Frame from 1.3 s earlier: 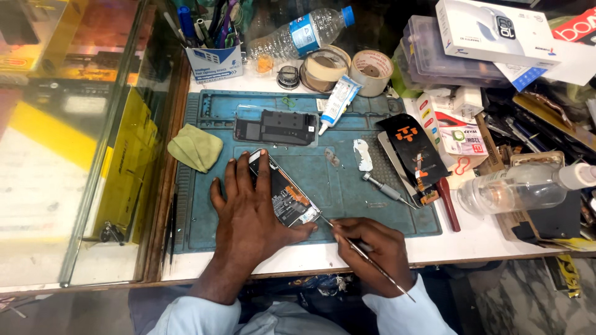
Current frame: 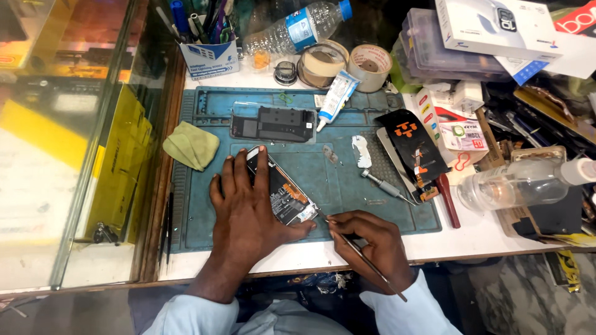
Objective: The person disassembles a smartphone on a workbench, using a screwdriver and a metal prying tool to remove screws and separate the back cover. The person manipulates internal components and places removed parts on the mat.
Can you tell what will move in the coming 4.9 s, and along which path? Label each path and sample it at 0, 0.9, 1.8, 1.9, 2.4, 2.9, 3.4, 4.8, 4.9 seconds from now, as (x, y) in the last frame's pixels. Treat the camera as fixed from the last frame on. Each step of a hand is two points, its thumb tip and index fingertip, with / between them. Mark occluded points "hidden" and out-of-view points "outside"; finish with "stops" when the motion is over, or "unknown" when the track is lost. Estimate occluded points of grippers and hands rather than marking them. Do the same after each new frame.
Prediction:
thin metal prying tool: (363, 258) (360, 250) (367, 225) (355, 217) (339, 219) (370, 242) (345, 242) (363, 250) (363, 249)
left hand: (307, 229)/(259, 143) (307, 230)/(260, 142) (309, 232)/(262, 145) (309, 232)/(262, 143) (308, 232)/(257, 144) (312, 239)/(255, 142) (312, 247)/(256, 141) (310, 237)/(259, 142) (310, 237)/(260, 142)
right hand: (335, 237)/(337, 231) (330, 230)/(331, 226) (335, 211)/(328, 200) (326, 212)/(322, 199) (316, 189)/(320, 187) (330, 232)/(325, 229) (315, 229)/(318, 223) (332, 231)/(332, 222) (332, 231)/(333, 222)

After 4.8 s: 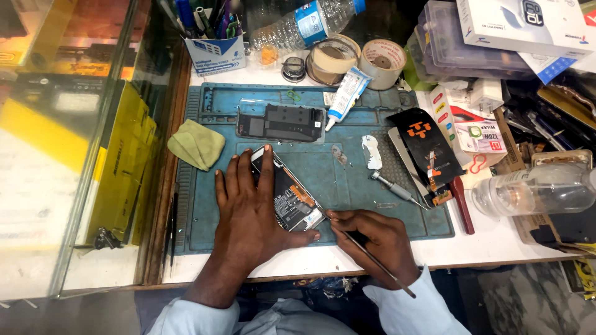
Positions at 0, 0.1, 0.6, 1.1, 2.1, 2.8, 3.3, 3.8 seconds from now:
thin metal prying tool: (370, 256) (370, 256) (370, 254) (364, 247) (357, 237) (347, 215) (335, 202) (399, 234)
left hand: (315, 241)/(263, 142) (315, 241)/(264, 142) (315, 241)/(264, 142) (314, 243)/(266, 143) (313, 242)/(266, 143) (315, 242)/(264, 140) (315, 241)/(262, 140) (320, 243)/(284, 152)
right hand: (338, 236)/(338, 226) (338, 235)/(339, 227) (338, 234)/(338, 225) (333, 226)/(333, 220) (326, 218)/(328, 213) (317, 204)/(319, 198) (306, 190)/(307, 185) (350, 216)/(350, 205)

